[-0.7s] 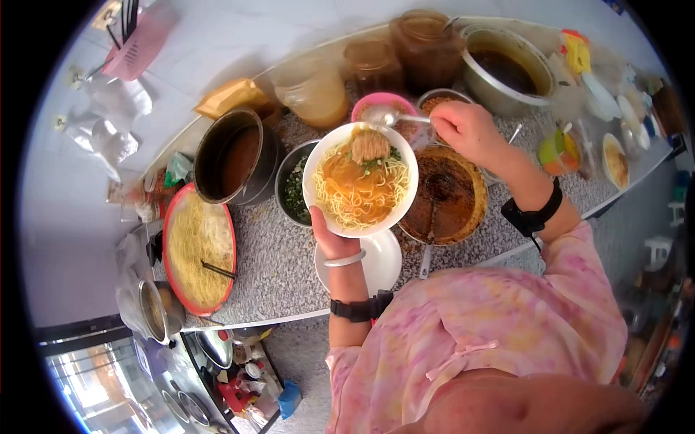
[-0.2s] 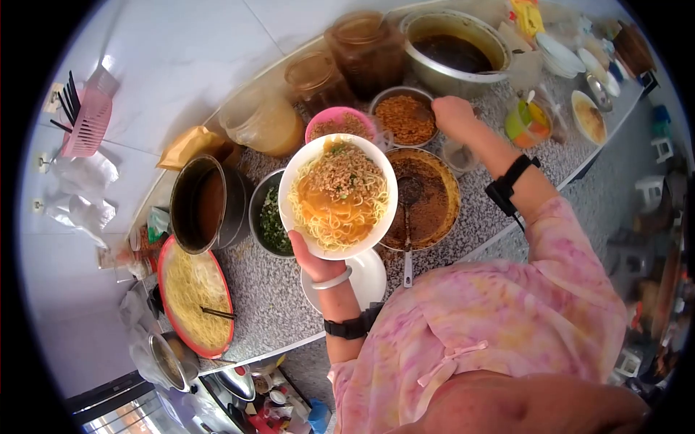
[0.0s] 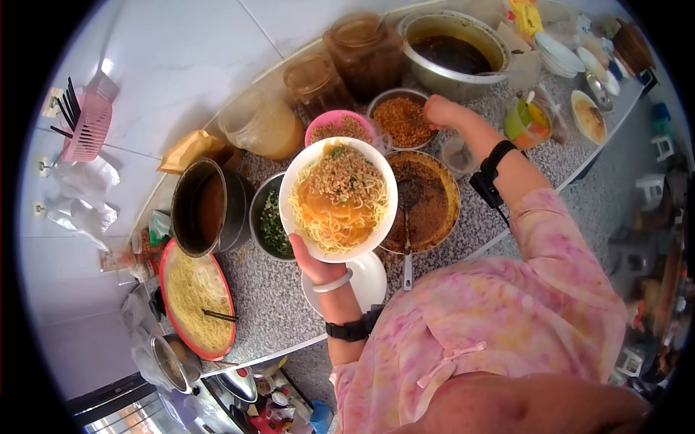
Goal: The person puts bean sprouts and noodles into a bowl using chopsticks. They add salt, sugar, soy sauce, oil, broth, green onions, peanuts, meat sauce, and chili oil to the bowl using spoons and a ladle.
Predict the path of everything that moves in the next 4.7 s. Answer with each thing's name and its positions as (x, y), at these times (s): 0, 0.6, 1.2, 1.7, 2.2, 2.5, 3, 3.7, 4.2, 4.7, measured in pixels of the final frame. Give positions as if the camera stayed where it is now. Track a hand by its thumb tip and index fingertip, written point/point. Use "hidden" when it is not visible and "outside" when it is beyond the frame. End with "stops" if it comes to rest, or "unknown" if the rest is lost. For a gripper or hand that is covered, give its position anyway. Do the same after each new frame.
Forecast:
white bowl of noodles: (333, 195) (342, 185) (356, 179) (358, 180) (321, 235) (297, 278) (291, 300) (300, 298) (318, 285) (335, 279)
metal spoon: (386, 116) (411, 106) (412, 114) (401, 109) (425, 121) stops
long-handled metal ladle: (407, 235) (407, 235) (407, 235) (407, 235) (407, 235) (421, 236) (403, 242) (424, 232) (409, 241) (389, 259)
right hand: (430, 113)/(431, 117) (434, 104)/(432, 107) (431, 108)/(430, 108) (439, 104)/(436, 108) (433, 256)/(418, 242) (425, 263)/(420, 253) (413, 268)/(405, 257) (452, 239)/(441, 232) (476, 268)/(457, 255) (454, 300)/(438, 282)

